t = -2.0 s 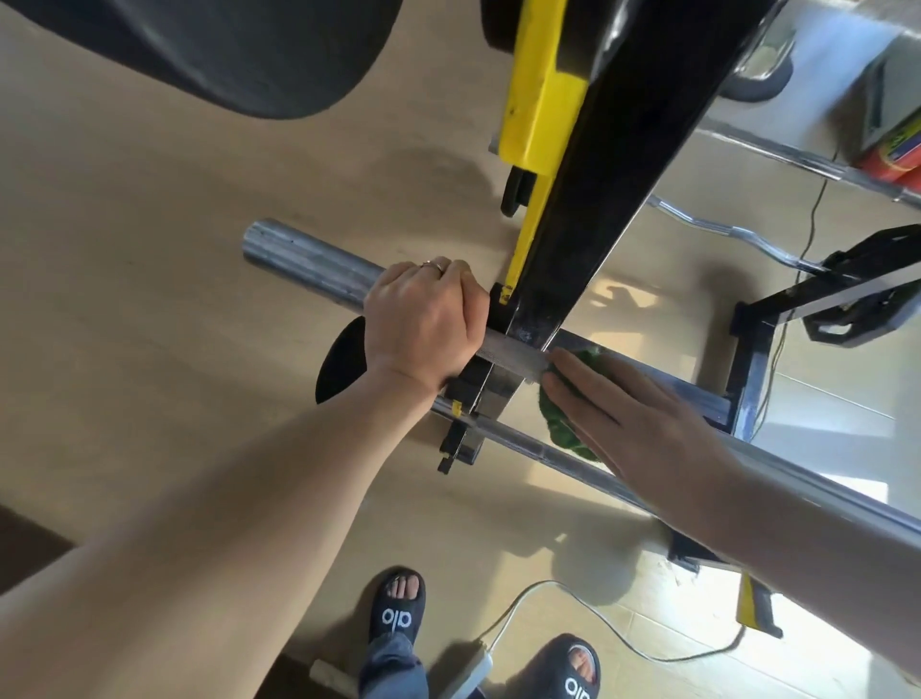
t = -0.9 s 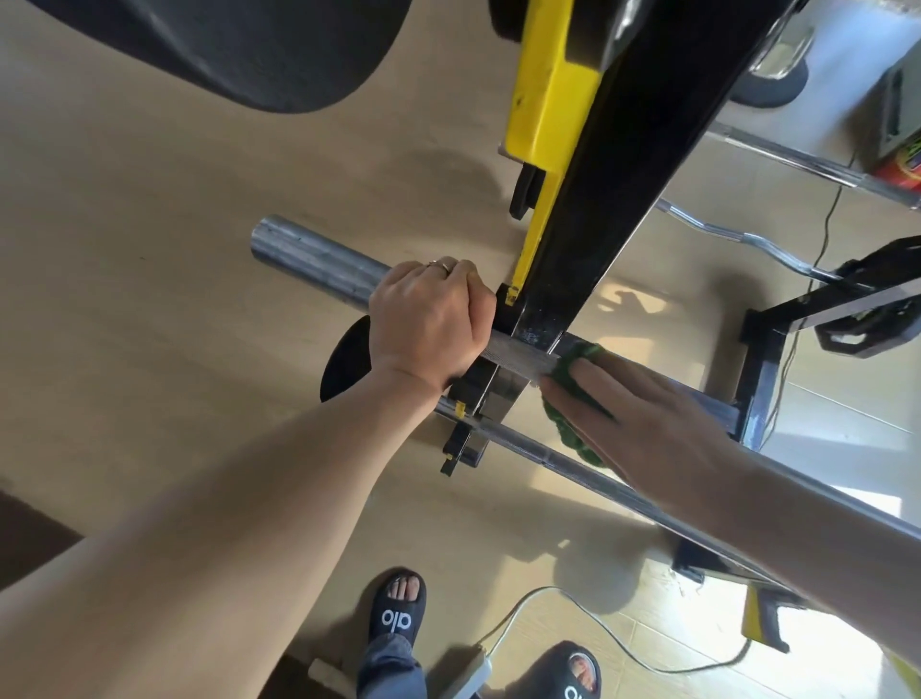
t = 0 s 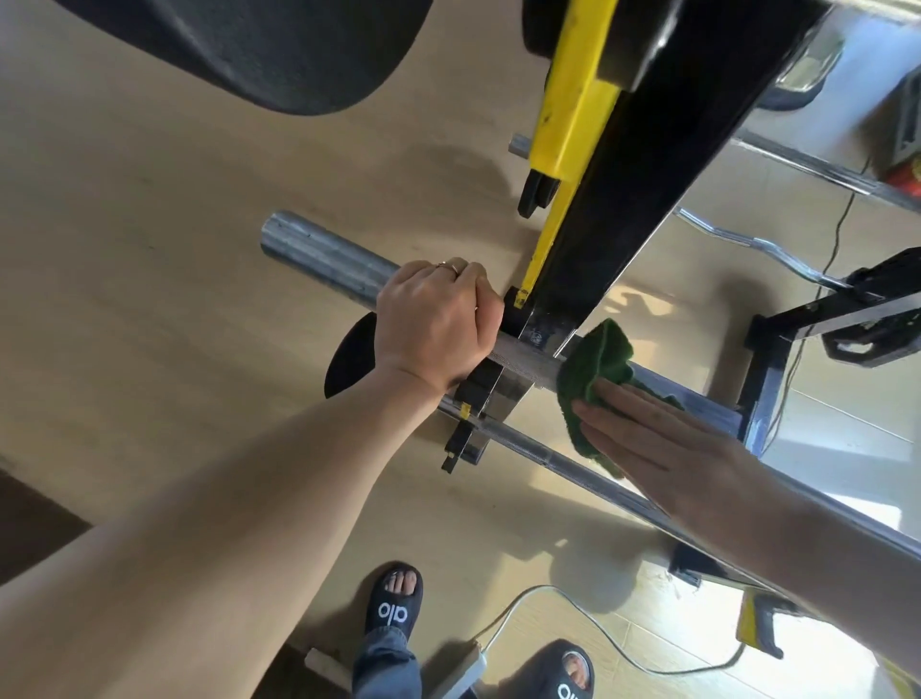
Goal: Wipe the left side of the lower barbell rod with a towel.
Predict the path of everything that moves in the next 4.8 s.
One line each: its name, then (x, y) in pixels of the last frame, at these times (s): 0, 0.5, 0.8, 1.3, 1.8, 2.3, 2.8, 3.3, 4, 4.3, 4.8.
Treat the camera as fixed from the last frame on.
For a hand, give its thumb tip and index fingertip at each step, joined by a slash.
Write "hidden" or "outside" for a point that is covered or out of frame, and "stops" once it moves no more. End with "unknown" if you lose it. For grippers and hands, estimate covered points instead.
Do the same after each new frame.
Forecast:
green towel: (600, 389) (605, 413) (535, 388) (635, 405) (609, 398) (544, 369) (552, 369) (561, 373) (549, 367) (621, 402) (613, 401)
right hand: (633, 430)/(589, 414) (636, 438)/(590, 407) (558, 405)/(522, 365) (680, 362)/(661, 360) (622, 415)/(603, 388) (565, 381)/(529, 364) (568, 378)/(542, 358) (579, 393)/(552, 374) (563, 384)/(533, 367) (643, 422)/(613, 401) (626, 412)/(603, 399)

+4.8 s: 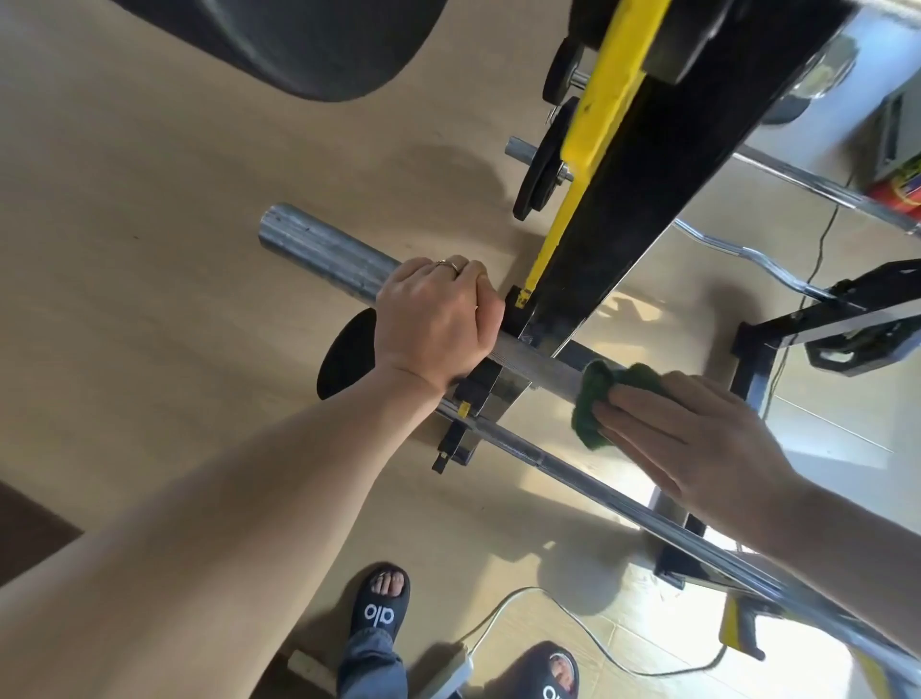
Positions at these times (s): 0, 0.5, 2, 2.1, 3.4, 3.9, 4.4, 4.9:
green towel: (612, 402) (554, 368) (583, 388) (591, 392) (591, 387) (498, 333) (576, 376) (648, 421)
left hand: (473, 266)/(465, 294) (477, 267)/(468, 292) (475, 267)/(467, 292) (475, 266)/(467, 291) (386, 245)/(383, 243) (380, 242)/(381, 249) (381, 244)/(379, 254) (383, 245)/(376, 261)
right hand: (623, 413)/(601, 400) (562, 381)/(547, 367) (592, 402)/(580, 384) (598, 399)/(586, 384) (623, 425)/(576, 377) (540, 368)/(488, 332) (594, 407)/(564, 365) (671, 417)/(656, 400)

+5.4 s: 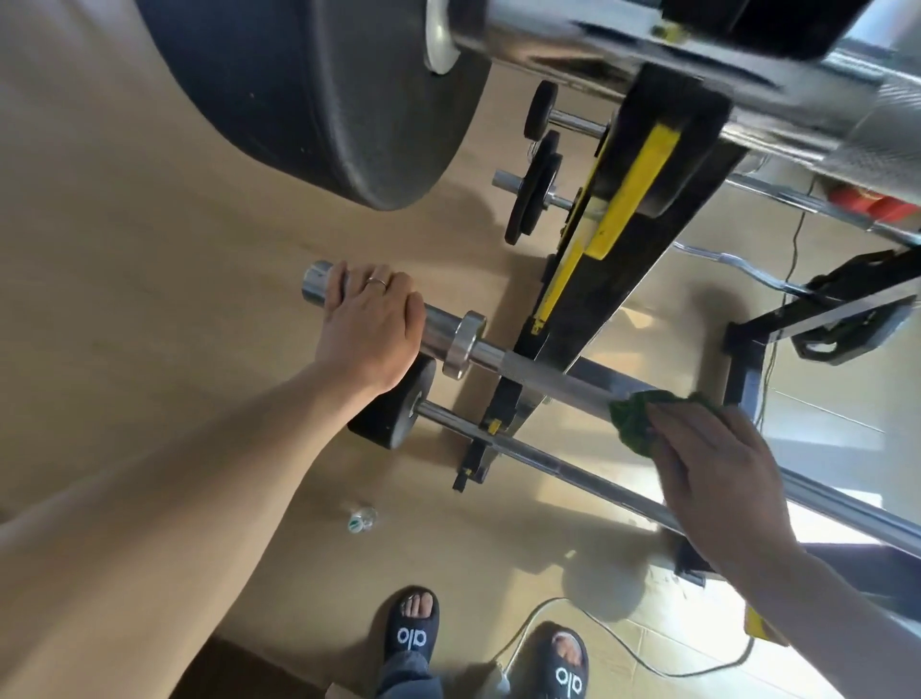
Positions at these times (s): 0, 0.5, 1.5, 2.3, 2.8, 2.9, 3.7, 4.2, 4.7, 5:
green towel: (652, 421) (631, 406) (493, 359) (428, 311) (396, 310) (408, 308) (354, 276) (379, 282) (391, 331) (396, 292)
left hand: (411, 291)/(402, 307) (414, 284)/(401, 311) (413, 285)/(411, 289) (341, 255)/(343, 285) (326, 260)/(331, 284) (329, 258)/(329, 284) (320, 249)/(331, 278) (323, 249)/(359, 264) (331, 248)/(345, 281) (333, 252)/(350, 283)
right hand: (665, 429)/(649, 416) (641, 417)/(635, 408) (518, 346)/(504, 330) (378, 271)/(393, 289) (358, 318)/(366, 319) (359, 276)/(366, 292) (331, 241)/(341, 267) (363, 247)/(375, 279) (360, 255)/(361, 285) (377, 318)/(392, 316)

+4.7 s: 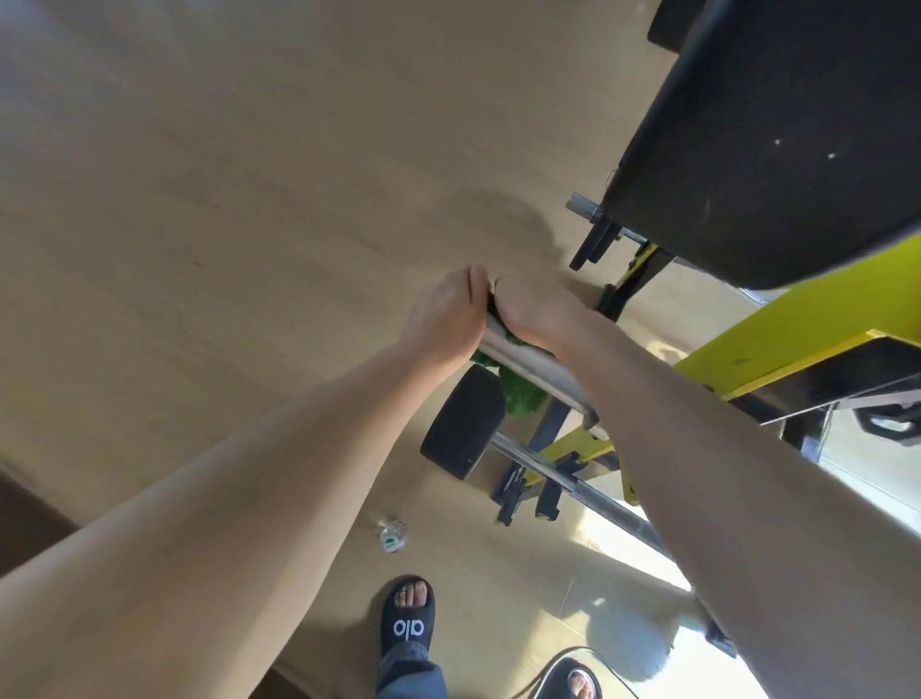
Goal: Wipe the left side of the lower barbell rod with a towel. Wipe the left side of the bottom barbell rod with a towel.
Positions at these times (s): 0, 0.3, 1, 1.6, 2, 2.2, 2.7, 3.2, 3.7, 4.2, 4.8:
green towel: (518, 368) (556, 335) (616, 366) (520, 327) (495, 427) (484, 551) (519, 437) (517, 449) (533, 455) (513, 459) (524, 474)
left hand: (475, 271)/(479, 308) (474, 276)/(481, 309) (478, 261)/(486, 307) (475, 272)/(479, 307) (484, 259)/(486, 279) (430, 302)/(423, 293) (506, 422)/(497, 385) (501, 420)/(492, 391) (494, 420)/(491, 397) stops
right hand: (497, 281)/(493, 314) (534, 361)/(542, 358) (636, 331)/(632, 359) (529, 292)/(523, 314) (506, 402)/(489, 418) (520, 504)/(502, 512) (510, 455)/(510, 439) (520, 459)/(518, 439) (523, 488)/(521, 457) (515, 465)/(517, 443) (509, 480)/(503, 466)

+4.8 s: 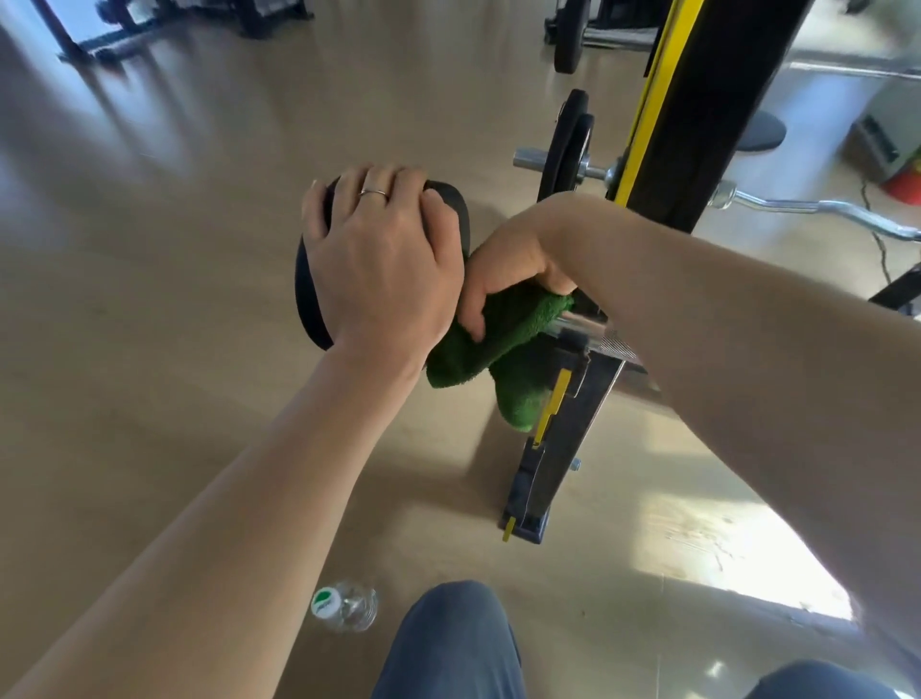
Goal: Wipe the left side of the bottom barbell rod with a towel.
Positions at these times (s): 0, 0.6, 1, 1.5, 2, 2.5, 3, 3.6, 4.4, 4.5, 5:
green towel: (507, 339) (515, 350) (505, 327) (545, 335) (734, 352) (678, 376) (738, 390) (750, 408) (667, 378) (672, 379) (719, 399)
left hand: (415, 187)/(412, 179) (414, 192)/(412, 183) (412, 191)/(411, 183) (413, 190)/(409, 190) (673, 192)/(631, 190) (593, 199)/(621, 266) (611, 207)/(622, 278) (600, 209)/(617, 278) (600, 213)/(616, 277) (600, 213)/(620, 276) (602, 216)/(608, 272)
right hand: (478, 348)/(470, 345) (475, 324)/(475, 309) (479, 313)/(476, 304) (574, 362)/(527, 312) (743, 392)/(712, 336) (665, 333)/(665, 321) (734, 400)/(773, 368) (671, 408)/(686, 338) (645, 353)/(656, 346) (678, 369)/(687, 342) (689, 415)/(694, 424)

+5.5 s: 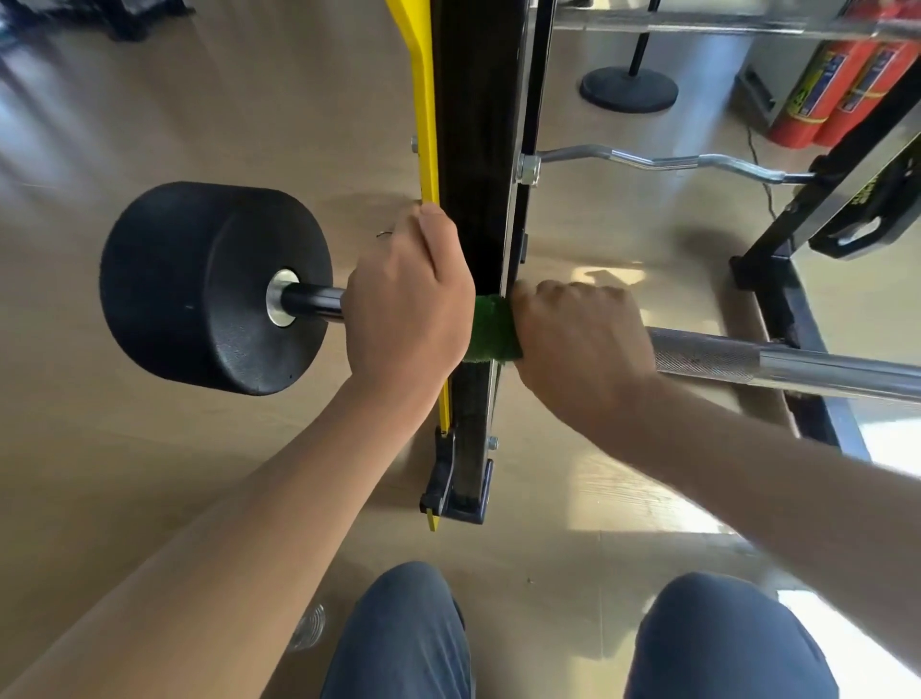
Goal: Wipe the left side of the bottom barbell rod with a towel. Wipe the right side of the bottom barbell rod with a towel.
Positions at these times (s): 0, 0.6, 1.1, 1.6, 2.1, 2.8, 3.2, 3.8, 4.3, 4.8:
green towel: (515, 329) (555, 371) (503, 324) (548, 371) (541, 377) (540, 374) (508, 338) (634, 357) (685, 370) (638, 389)
left hand: (424, 203)/(440, 258) (403, 212)/(421, 242) (418, 206)/(434, 249) (412, 200)/(437, 256) (414, 207)/(433, 246) (418, 207)/(435, 254) (418, 209)/(432, 248) (406, 214)/(418, 245) (412, 209)/(420, 252) (586, 273)/(573, 268)
right hand: (528, 329)/(536, 324) (515, 384)/(523, 411) (518, 330)/(518, 319) (489, 366)/(509, 351) (496, 386)/(509, 373) (493, 358)/(503, 332) (490, 337)/(505, 325) (649, 352)/(647, 340) (698, 359)/(718, 349) (584, 372)/(608, 352)

